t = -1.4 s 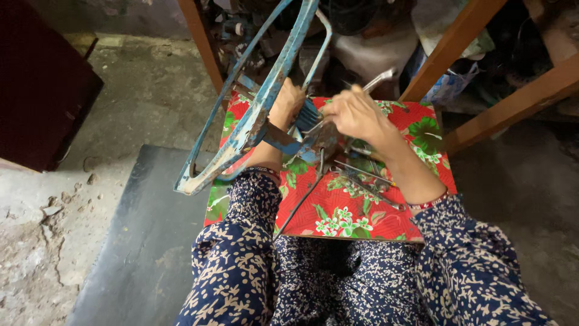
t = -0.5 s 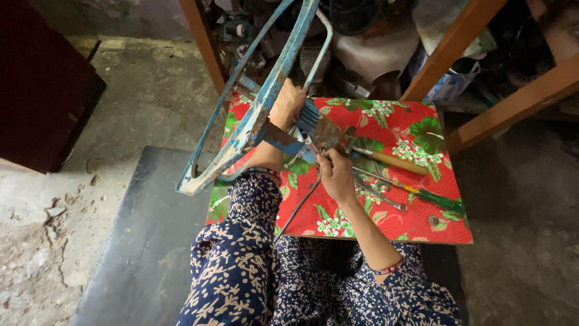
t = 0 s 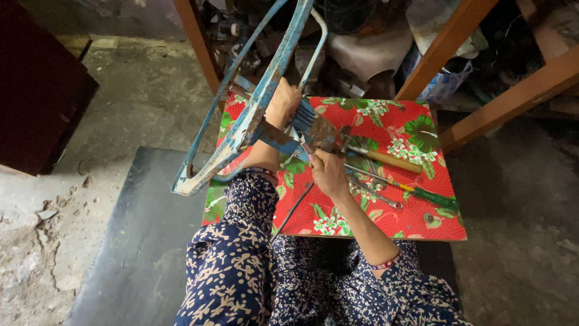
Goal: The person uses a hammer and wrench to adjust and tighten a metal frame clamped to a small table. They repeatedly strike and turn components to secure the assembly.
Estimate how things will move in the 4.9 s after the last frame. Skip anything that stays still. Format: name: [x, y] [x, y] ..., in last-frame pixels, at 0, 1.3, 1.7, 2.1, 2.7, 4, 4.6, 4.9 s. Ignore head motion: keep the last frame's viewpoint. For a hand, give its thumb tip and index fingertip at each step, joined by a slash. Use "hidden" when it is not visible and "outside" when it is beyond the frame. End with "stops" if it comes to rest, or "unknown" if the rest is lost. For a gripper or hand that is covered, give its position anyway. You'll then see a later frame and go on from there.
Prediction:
long silver ring wrench: [318, 165] [326, 166] [322, 167] [339, 156] [360, 133] [365, 191] stops
right hand: [311, 157]/[314, 167] [321, 156]/[324, 162] [314, 155]/[317, 161] [322, 146]/[325, 153] [336, 137]/[340, 137] [299, 139]/[300, 130] [299, 136]/[302, 131] [299, 137]/[304, 130]

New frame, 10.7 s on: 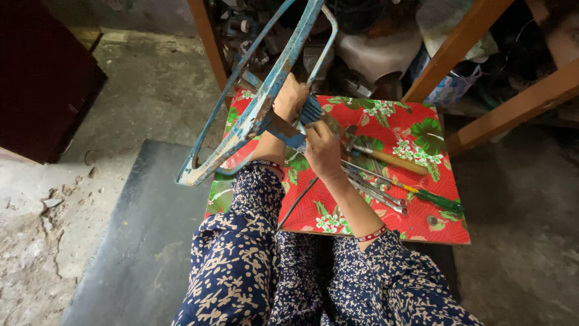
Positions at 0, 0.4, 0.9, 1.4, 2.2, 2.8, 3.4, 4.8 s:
left hand: [305, 81]/[290, 74] [296, 90]/[296, 87] [296, 146]/[300, 112] [304, 133]/[305, 108] [298, 128]/[306, 101] [297, 127]/[305, 103] stops

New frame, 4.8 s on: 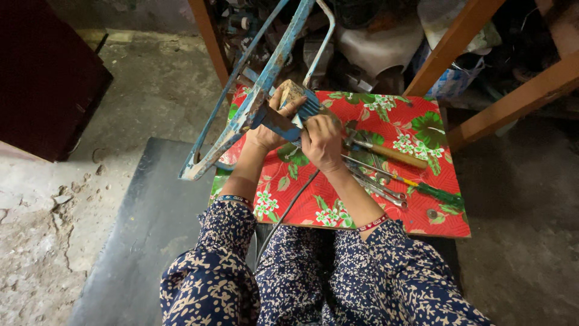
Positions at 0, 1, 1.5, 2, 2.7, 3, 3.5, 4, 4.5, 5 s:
long silver ring wrench: [368, 184] [368, 184] [368, 184] [367, 182] [355, 126] [357, 99] [355, 105] [327, 161] [341, 149] [356, 107]
right hand: [305, 127]/[308, 122] [305, 126]/[305, 121] [339, 141]/[346, 136] [343, 172]/[350, 167] [321, 127]/[325, 125] [321, 117]/[323, 116] [321, 120]/[322, 119] [313, 142]/[313, 153] [319, 137]/[322, 144] [320, 123]/[325, 119]

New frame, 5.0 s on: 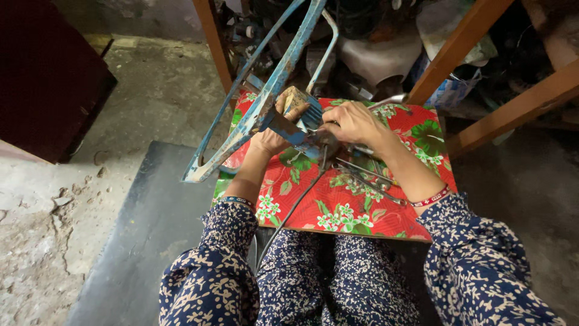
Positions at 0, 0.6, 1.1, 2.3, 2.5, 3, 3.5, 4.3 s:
long silver ring wrench: [360, 112] [342, 79] [348, 146] [357, 110] [352, 99] [346, 151] [304, 177] [359, 117]
right hand: [323, 127]/[328, 124] [314, 120]/[319, 113] [321, 136]/[325, 138] [316, 128]/[320, 126] [317, 124]/[318, 125] [314, 134]/[319, 140] [312, 138]/[302, 149] [320, 130]/[323, 129]

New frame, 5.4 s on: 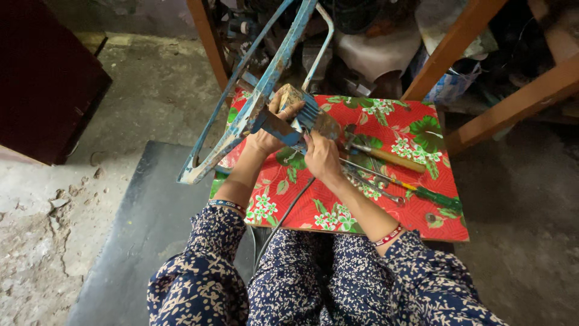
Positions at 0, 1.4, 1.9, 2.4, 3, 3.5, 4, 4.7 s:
long silver ring wrench: [318, 156] [344, 95] [353, 112] [331, 158] [346, 142] [351, 102] [339, 91] [340, 90]
right hand: [306, 135]/[308, 140] [319, 130]/[316, 125] [316, 129]/[317, 128] [306, 135]/[311, 139] [314, 131]/[325, 136] [320, 127]/[315, 126] [313, 125]/[314, 123] [321, 129]/[317, 125]

